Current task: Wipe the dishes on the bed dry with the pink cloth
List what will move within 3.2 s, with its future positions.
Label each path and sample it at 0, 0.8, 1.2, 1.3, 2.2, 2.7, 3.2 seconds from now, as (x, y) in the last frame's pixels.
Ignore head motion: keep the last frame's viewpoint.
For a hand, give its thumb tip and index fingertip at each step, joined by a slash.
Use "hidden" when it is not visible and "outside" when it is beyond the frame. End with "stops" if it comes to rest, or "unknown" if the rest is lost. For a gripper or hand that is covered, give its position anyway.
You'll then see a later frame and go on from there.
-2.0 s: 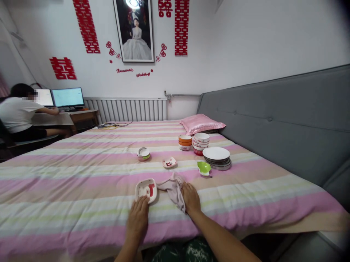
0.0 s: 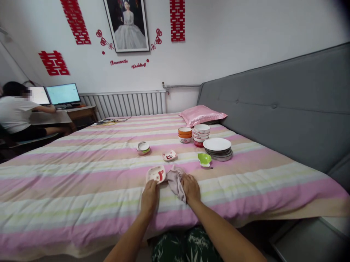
pink cloth: (176, 181) (179, 178) (178, 170) (178, 171) (181, 182) (175, 182) (178, 180)
left hand: (159, 184)/(160, 184) (162, 178)/(163, 182) (152, 178)/(153, 177) (153, 179)/(154, 177) (162, 181)/(162, 176) (164, 182)/(163, 182) (162, 182)/(160, 175)
right hand: (184, 180)/(182, 175) (188, 164)/(183, 166) (179, 151)/(177, 154) unknown

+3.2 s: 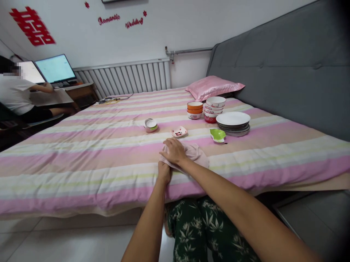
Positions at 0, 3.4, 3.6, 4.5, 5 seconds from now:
left hand: (173, 157)/(170, 150) (176, 156)/(174, 155) stops
right hand: (161, 152)/(163, 144) (170, 143)/(171, 141) (170, 146)/(171, 141) (174, 139)/(171, 141) unknown

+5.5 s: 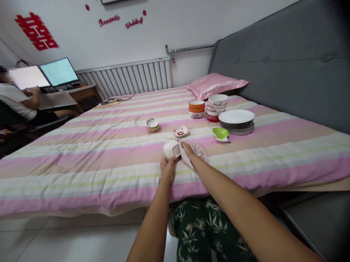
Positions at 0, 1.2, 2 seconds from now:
right hand: (177, 139)/(175, 141) (182, 143)/(180, 144) (181, 149)/(181, 145)

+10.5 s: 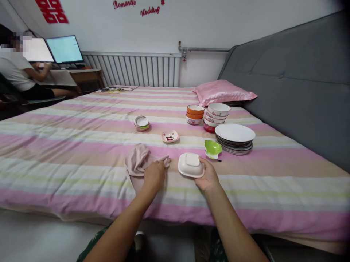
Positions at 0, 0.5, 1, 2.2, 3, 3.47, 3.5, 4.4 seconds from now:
white square dish with red cartoon print: (191, 164) (188, 161) (190, 159) (182, 162) (177, 166) stops
pink cloth: (141, 164) (144, 166) (149, 167) (142, 168) (137, 165) stops
left hand: (166, 167)/(163, 167) (177, 165)/(178, 164) (185, 175)/(188, 159) (179, 168)/(175, 151) (171, 163)/(175, 153) (170, 162)/(170, 148) (170, 162)/(168, 146) (172, 161)/(177, 155)
right hand: (198, 158)/(198, 156) (195, 155)/(194, 153) (193, 156)/(190, 153) (182, 160)/(182, 153) (175, 165)/(175, 156) (173, 166)/(174, 158) (173, 165)/(174, 158) (168, 167)/(172, 160)

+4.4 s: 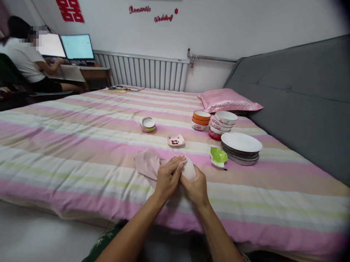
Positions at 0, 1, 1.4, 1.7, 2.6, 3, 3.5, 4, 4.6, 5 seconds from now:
white square dish with red cartoon print: (188, 170) (188, 167) (193, 165) (196, 163) (185, 160) (180, 166) (189, 164) (197, 161) (191, 165) (185, 170)
pink cloth: (149, 165) (149, 164) (152, 167) (156, 169) (151, 167) (146, 164) (151, 164) (155, 167) (153, 166) (147, 166)
left hand: (183, 165)/(189, 159) (178, 161)/(184, 154) (182, 165)/(182, 153) (187, 173)/(187, 159) (178, 168)/(171, 155) (174, 164)/(173, 149) (181, 167)/(181, 150) (186, 174)/(187, 158) (182, 171)/(184, 154) (178, 168)/(184, 155)
right hand: (178, 170)/(181, 164) (184, 169)/(187, 160) (196, 163)/(196, 155) (200, 161)/(199, 154) (182, 166)/(183, 160) (188, 163)/(183, 156) (187, 166)/(192, 153) (198, 161)/(200, 152) (186, 167)/(190, 155) (179, 174)/(182, 161)

